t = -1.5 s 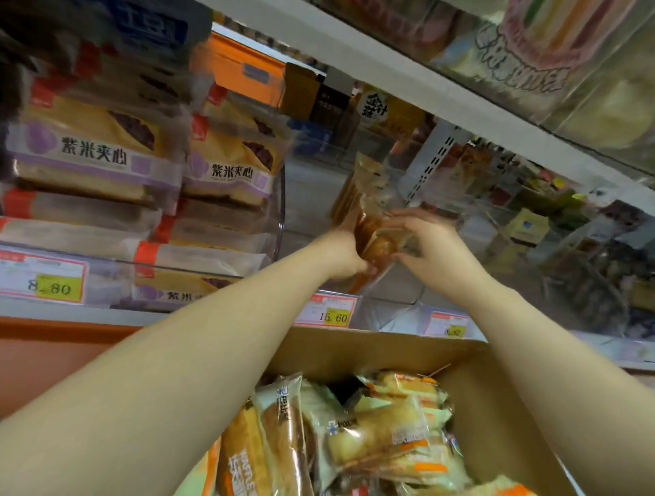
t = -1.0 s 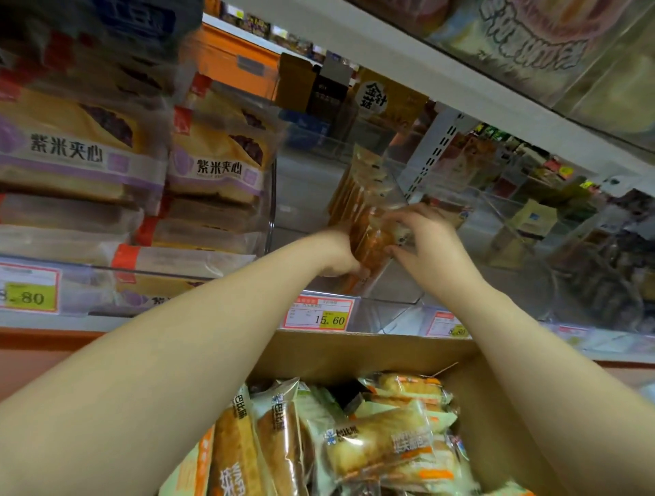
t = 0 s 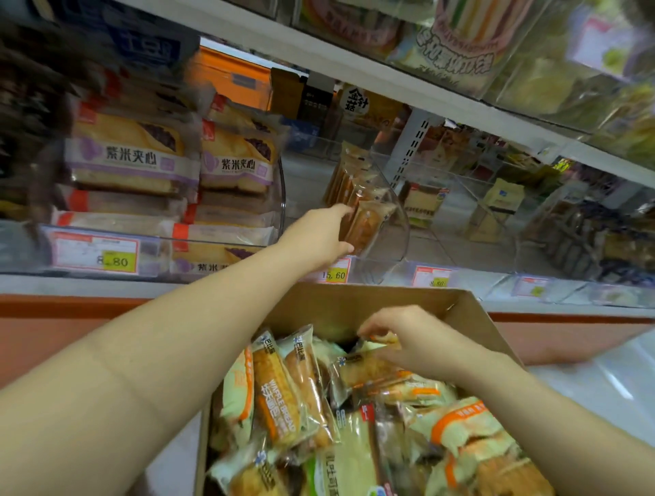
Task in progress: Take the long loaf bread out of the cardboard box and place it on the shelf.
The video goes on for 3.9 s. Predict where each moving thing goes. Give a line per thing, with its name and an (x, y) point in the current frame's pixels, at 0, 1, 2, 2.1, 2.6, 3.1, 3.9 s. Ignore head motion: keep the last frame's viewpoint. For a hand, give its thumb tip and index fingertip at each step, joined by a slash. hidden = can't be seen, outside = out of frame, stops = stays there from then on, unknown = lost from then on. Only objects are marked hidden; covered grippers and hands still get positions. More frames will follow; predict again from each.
wrapped long waffle bread: (370, 368) (382, 240) (376, 250) stops
wrapped long waffle bread: (276, 394) (276, 394) (276, 394) (276, 394) (276, 394) (279, 372) (374, 307)
left hand: (354, 244)/(351, 202) (348, 243)/(358, 209) (327, 256)/(348, 243) (313, 265)/(333, 257) (287, 291)/(308, 280) (285, 287)/(308, 273) (316, 258)/(335, 247)
right hand: (373, 346)/(354, 328) (374, 242)/(397, 211) (374, 325)/(374, 316) (359, 346)/(356, 331) (288, 365)/(303, 330) (267, 347)/(275, 316) (359, 314)/(380, 250)

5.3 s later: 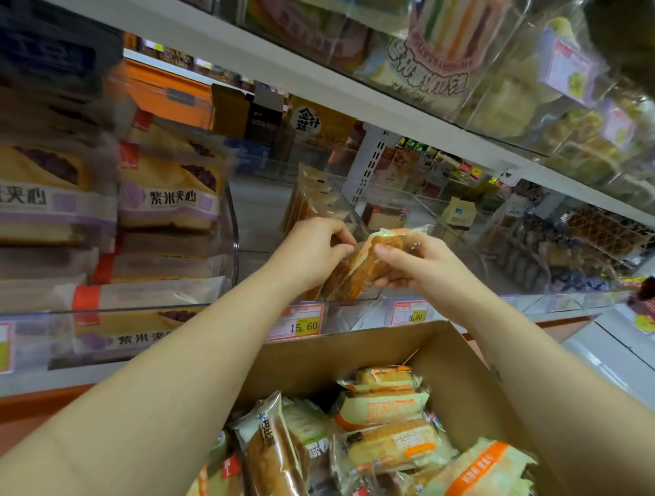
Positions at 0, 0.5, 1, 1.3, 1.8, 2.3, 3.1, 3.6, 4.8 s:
wrapped long waffle bread: (338, 271) (335, 266) (336, 272) (333, 280) (334, 285) (342, 280) (349, 273) stops
wrapped long waffle bread: (372, 264) (352, 276) (349, 288) (344, 294) (345, 299) (355, 294) stops
wrapped long waffle bread: (382, 408) (382, 408) (382, 408) (382, 408) (382, 408) (382, 408) (361, 407) (427, 387) (334, 319)
wrapped long waffle bread: (382, 378) (382, 378) (382, 378) (382, 378) (382, 378) (382, 378) (382, 378) (382, 378) (369, 398)
left hand: (353, 241)/(359, 241) (328, 230)/(341, 244) (340, 262)/(340, 257) (338, 271)/(339, 267) (341, 289)/(339, 288) (325, 268)/(316, 227) (310, 265)/(325, 229) (358, 351)/(370, 334) (343, 318)/(338, 246)
right hand: (372, 248)/(367, 245) (364, 269)/(357, 223) (362, 280)/(354, 257) (360, 280)/(345, 265) (359, 286)/(346, 275) (381, 301)/(371, 289) (349, 401)/(342, 372) (454, 417)/(433, 383) (368, 369)/(360, 372)

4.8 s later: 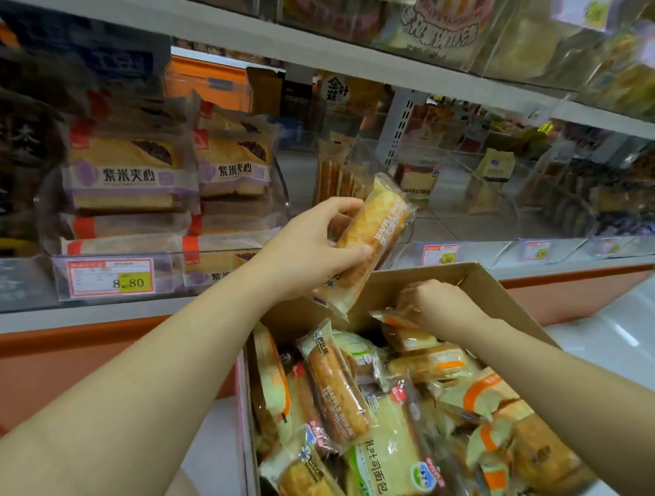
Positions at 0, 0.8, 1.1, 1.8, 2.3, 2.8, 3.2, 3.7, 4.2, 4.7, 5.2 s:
wrapped long waffle bread: (366, 243) (388, 340) (370, 330) (392, 268) (387, 292) (340, 279) (338, 147) (319, 131) (309, 152) (307, 158) (311, 148)
wrapped long waffle bread: (405, 329) (442, 323) (406, 319) (437, 312) (480, 296) (383, 286) (360, 192) (336, 150) (328, 155) (300, 172) (306, 169)
left hand: (374, 245)/(368, 192) (388, 327)/(392, 322) (389, 305)/(391, 308) (400, 267)/(381, 234) (371, 214)/(378, 226) (351, 186)/(352, 204) (369, 194)/(350, 109) (333, 161)/(311, 111) (321, 167)/(297, 141) (310, 162)/(306, 162) (322, 173)/(293, 154)
right hand: (403, 303)/(396, 306) (439, 298)/(462, 310) (407, 338)/(411, 315) (415, 290)/(436, 248) (463, 246)/(453, 215) (354, 240)/(369, 211) (357, 181)/(373, 139) (328, 154)/(335, 133) (330, 155)/(326, 124) (355, 159)/(351, 149) (349, 157)/(345, 156)

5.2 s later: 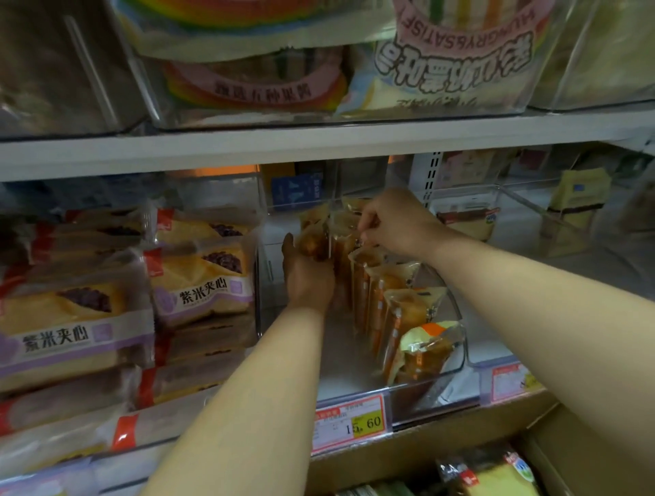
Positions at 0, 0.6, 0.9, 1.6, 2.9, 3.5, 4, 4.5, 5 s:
wrapped long waffle bread: (385, 298) (385, 298) (385, 298) (385, 298) (385, 298) (362, 324) (376, 300) (376, 312) (373, 304)
wrapped long waffle bread: (314, 225) (316, 219) (314, 219) (295, 222) (312, 232) stops
wrapped long waffle bread: (313, 248) (320, 245) (320, 244) (311, 245) (319, 246) (316, 248) (319, 247) (328, 256) (328, 256)
left hand: (332, 253)/(295, 233) (312, 252)/(310, 248) (318, 257)/(314, 250) (325, 260)/(305, 243) (353, 263)/(338, 259) (351, 266)/(332, 263) (339, 275)/(343, 261) (379, 287)/(370, 283) (368, 341)/(359, 294)
right hand: (361, 233)/(355, 233) (387, 219)/(375, 226) (392, 229)/(374, 235) (362, 207)/(358, 209) (378, 230)/(363, 223) (354, 302)/(352, 280) (368, 266)/(382, 264) (382, 275)/(372, 256) (439, 330)/(438, 326)

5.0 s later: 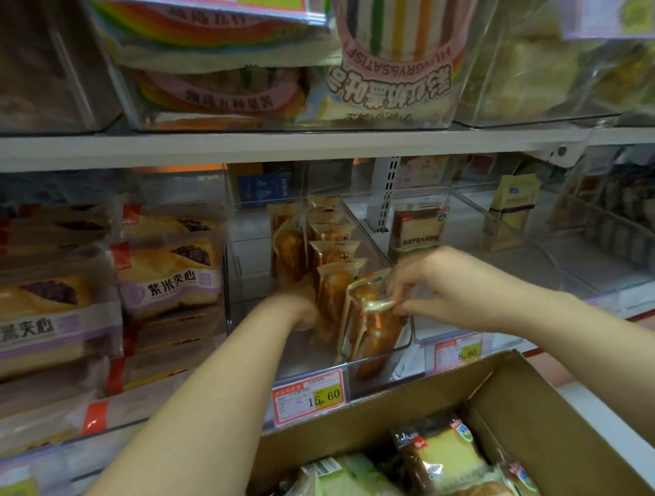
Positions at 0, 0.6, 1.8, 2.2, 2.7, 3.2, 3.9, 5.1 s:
wrapped long waffle bread: (378, 335) (363, 326) (366, 347) (367, 345) (369, 348) (370, 342) stops
wrapped long waffle bread: (281, 233) (281, 233) (283, 220) (287, 219) stops
wrapped long waffle bread: (291, 252) (291, 252) (281, 244) (288, 242) (278, 236) (280, 232) stops
wrapped long brown bread: hidden hidden hidden hidden outside outside outside (309, 338)
wrapped long waffle bread: (481, 489) (481, 489) (481, 489) (481, 489) (481, 489) (481, 489) outside (372, 424)
left hand: (331, 328)/(323, 286) (329, 310)/(317, 278) (315, 274)/(300, 255) (299, 259)/(289, 248) (299, 251)/(297, 243) (322, 312)/(344, 294) outside/(340, 471) (312, 347)/(305, 306)
right hand: (389, 311)/(389, 308) (368, 293)/(368, 288) (370, 329)/(361, 317) (372, 334)/(370, 320) (387, 339)/(378, 317) (417, 394)/(403, 372) outside/(461, 467) outside/(356, 432)

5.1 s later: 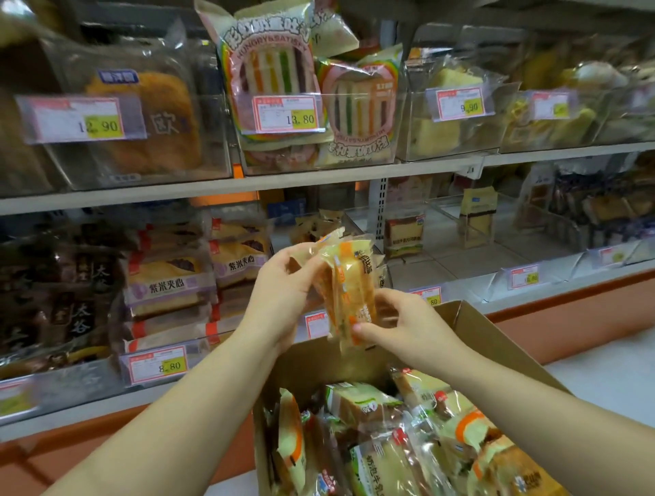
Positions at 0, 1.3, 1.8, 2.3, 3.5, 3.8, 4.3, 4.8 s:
wrapped long brown bread: (325, 278) (305, 262) (301, 262) (312, 260) (315, 258) (314, 245) stops
wrapped long waffle bread: (354, 291) (319, 267) (317, 270) (324, 270) (326, 270) (316, 266) (318, 269) (320, 269)
left hand: (326, 254)/(322, 243) (295, 239)/(300, 244) (318, 250)/(311, 247) (341, 262)/(318, 243) (338, 259)/(320, 243) (328, 253)/(312, 245) (327, 268)/(309, 259) (329, 260)/(288, 253)
right hand: (348, 324)/(348, 300) (320, 245)/(322, 237) (346, 237)/(346, 229) (347, 246)/(339, 239) stops

